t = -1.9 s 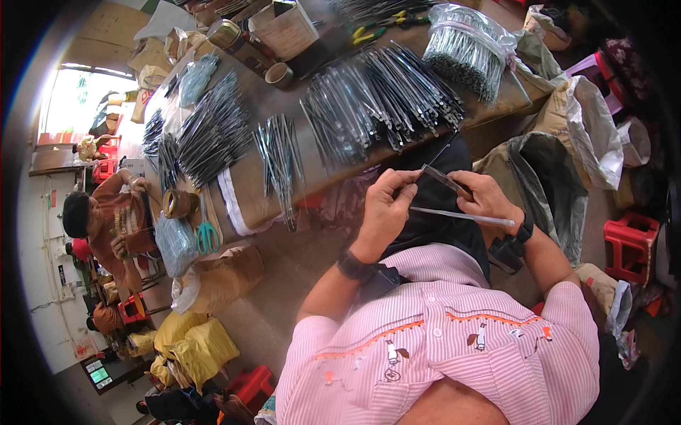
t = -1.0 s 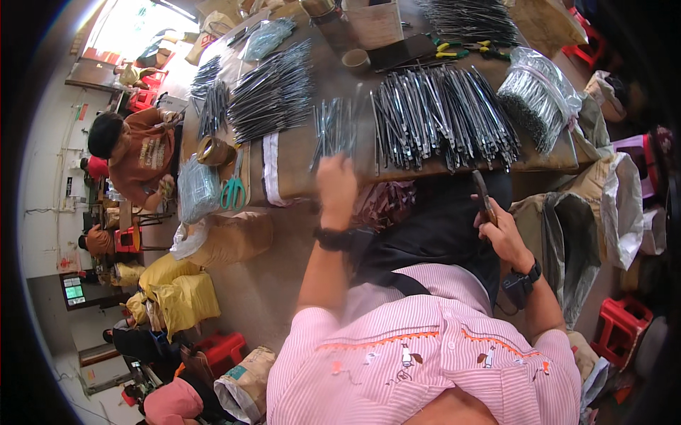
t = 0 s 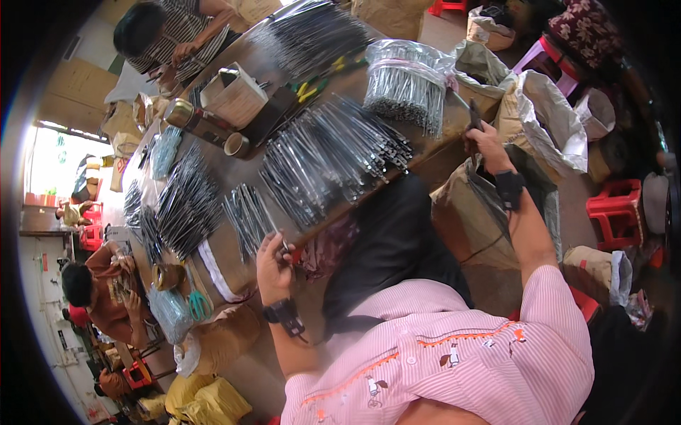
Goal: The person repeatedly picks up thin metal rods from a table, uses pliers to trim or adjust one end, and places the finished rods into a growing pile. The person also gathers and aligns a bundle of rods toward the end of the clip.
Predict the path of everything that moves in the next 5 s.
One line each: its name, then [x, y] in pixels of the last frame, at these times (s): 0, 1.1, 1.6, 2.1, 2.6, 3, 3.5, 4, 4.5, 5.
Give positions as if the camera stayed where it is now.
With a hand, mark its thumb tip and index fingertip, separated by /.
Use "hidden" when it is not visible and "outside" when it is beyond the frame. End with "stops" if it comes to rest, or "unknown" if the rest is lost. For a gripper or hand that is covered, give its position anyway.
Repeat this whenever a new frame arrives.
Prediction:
brown-handled pliers: [475, 121] [467, 143] [458, 159] [422, 204] [417, 191] [420, 197] [413, 203] [425, 217] [412, 226] [408, 218]
flat metal rib: [270, 220] [284, 221] [290, 221] [352, 213] [345, 219] [368, 205] [355, 261] [422, 244] [424, 241] [379, 220]
thin metal rod: hidden [452, 130] [447, 145] [415, 199] [397, 201] [398, 223] [399, 216] [400, 205] [400, 205] [381, 212]
left hand: [275, 235]/[276, 233] [292, 245]/[293, 234] [310, 258]/[308, 245] [379, 248]/[373, 240] [374, 245]/[368, 237] [390, 259]/[391, 238] [385, 237]/[385, 239] [385, 236]/[387, 226] [383, 238]/[387, 227] [373, 245]/[363, 228]
right hand: [469, 133]/[465, 134] [456, 134]/[449, 136] [442, 160]/[438, 157] [397, 221]/[400, 213] [391, 210]/[392, 190] [401, 212]/[398, 199] [395, 222]/[396, 215] [430, 249]/[409, 236] [430, 240]/[416, 226] [420, 236]/[410, 225]

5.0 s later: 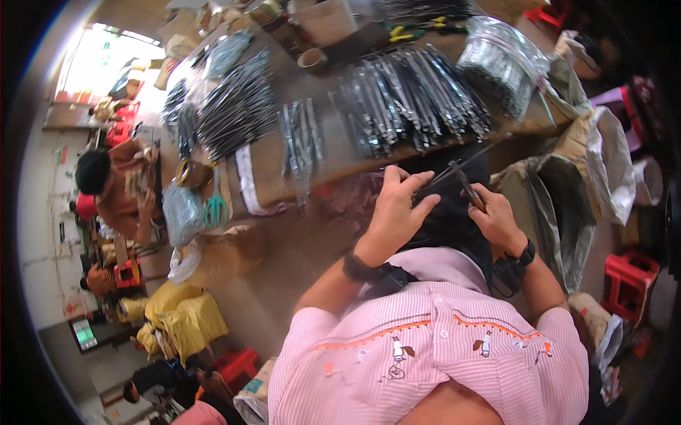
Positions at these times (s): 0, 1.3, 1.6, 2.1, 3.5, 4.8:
brown-handled pliers: [467, 186] [517, 125] [512, 154] [507, 168] [500, 169] [487, 168]
flat metal rib: hidden hidden hidden [341, 120] [420, 156] [433, 204]
thin metal rod: hidden hidden [503, 146] [490, 165] [490, 162] [466, 171]
left hand: [433, 196]/[429, 176] [340, 163]/[336, 158] [339, 162]/[336, 159] [349, 144]/[340, 149] [441, 194]/[436, 182] [449, 192]/[443, 191]
right hand: [473, 208]/[467, 193] [509, 126]/[518, 124] [496, 164]/[497, 160] [491, 171]/[489, 169] [467, 174]/[471, 165] [465, 174]/[463, 174]

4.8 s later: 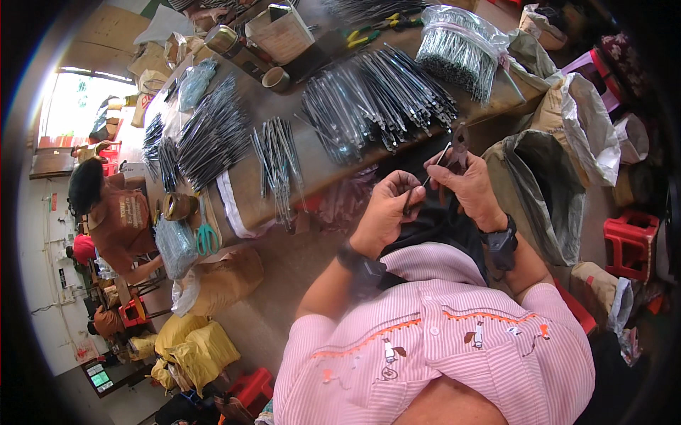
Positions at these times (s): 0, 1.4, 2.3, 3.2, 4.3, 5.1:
brown-handled pliers: [458, 155] [440, 177] [458, 158] [471, 157] [496, 69] [492, 126]
flat metal rib: [409, 201] [449, 210] hidden hidden hidden hidden
thin metal rod: [437, 163] [421, 155] hidden hidden hidden hidden
flat metal rib: hidden hidden hidden hidden [315, 141] [358, 144]
left hand: [423, 186]/[418, 186] [411, 181]/[405, 166] [277, 169]/[270, 167] [311, 128]/[317, 132] [325, 182]/[329, 165] [387, 194]/[386, 183]
right hand: [436, 166]/[435, 166] [453, 192]/[447, 182] [461, 188]/[444, 169] [472, 179]/[455, 165] [502, 82]/[502, 75] [478, 131]/[476, 127]

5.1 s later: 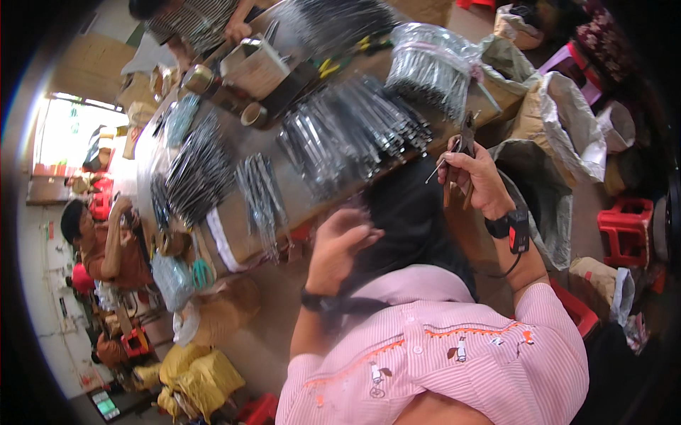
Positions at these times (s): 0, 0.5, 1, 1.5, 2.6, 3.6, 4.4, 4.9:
brown-handled pliers: [465, 147] [450, 170] [446, 161] [432, 164] [429, 206] [407, 206] [412, 187] [410, 187]
flat metal rib: [332, 180] [362, 181] [350, 191] [381, 194] [413, 285] [379, 197] hidden hidden
thin metal rod: [451, 151] [438, 173] [406, 184] [406, 195] [411, 183] [391, 186] hidden hidden
left hand: [364, 226]/[363, 215] [393, 214]/[387, 206] [381, 218]/[375, 206] [395, 227]/[400, 216] [390, 215]/[395, 198] [363, 235]/[363, 211] [272, 213]/[266, 208] [308, 159]/[301, 165]
right hand: [451, 154]/[449, 149] [423, 182]/[424, 177] [418, 167]/[419, 152] [409, 181]/[407, 175] [438, 237]/[415, 212] [419, 220]/[413, 212] [417, 211]/[400, 198] [416, 213]/[399, 201]

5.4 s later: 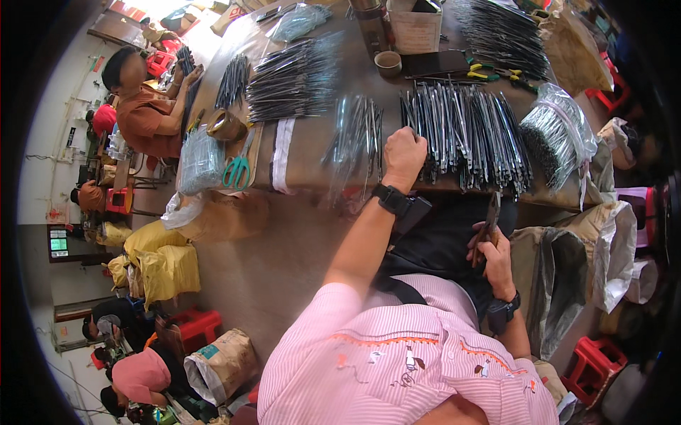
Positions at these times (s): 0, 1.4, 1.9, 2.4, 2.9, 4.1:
brown-handled pliers: [491, 224] [534, 248] [564, 208] [564, 209] [573, 193] [578, 178]
flat metal rib: hidden [468, 198] [440, 190] [428, 185] [434, 185] [428, 182]
left hand: [418, 137]/[413, 139] [456, 242]/[460, 226] [436, 222]/[438, 207] [425, 222]/[428, 208] [428, 225]/[432, 211] [421, 225]/[425, 213]
right hand: [483, 244]/[475, 229] [554, 239]/[549, 235] [553, 195]/[550, 198] [554, 197]/[551, 198] [556, 185]/[556, 189] [561, 171]/[564, 174]

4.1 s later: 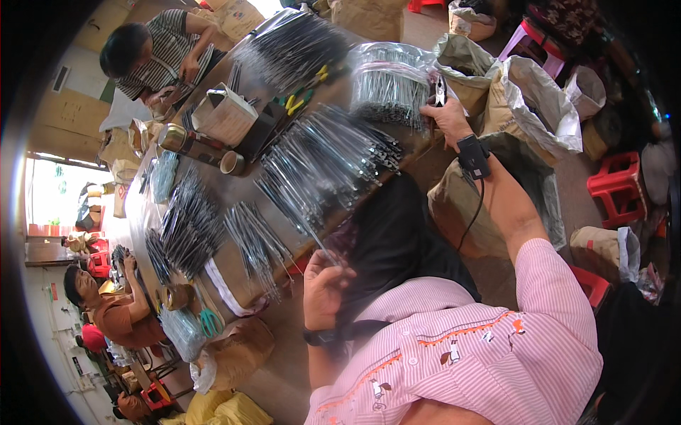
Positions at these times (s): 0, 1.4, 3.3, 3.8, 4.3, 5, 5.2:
brown-handled pliers: [439, 96] [441, 140] [357, 197] [379, 205] [396, 218] [393, 223] [393, 217]
flat metal rib: [314, 234] hidden [355, 266] [379, 254] [401, 263] [403, 238] [356, 225]
thin metal rod: hidden [424, 136] [350, 215] [339, 215] [362, 214] [365, 210] [354, 218]
left hand: [337, 267]/[332, 257] [353, 257]/[349, 250] [346, 243]/[348, 241] [335, 248]/[332, 235] [351, 246]/[348, 232] [359, 243]/[357, 227] [354, 252]/[339, 234]
right hand: [420, 106]/[426, 105] [427, 142]/[423, 143] [348, 218]/[347, 212] [390, 199]/[367, 210] [411, 240]/[378, 209] [408, 231]/[394, 221] [404, 229]/[391, 219]

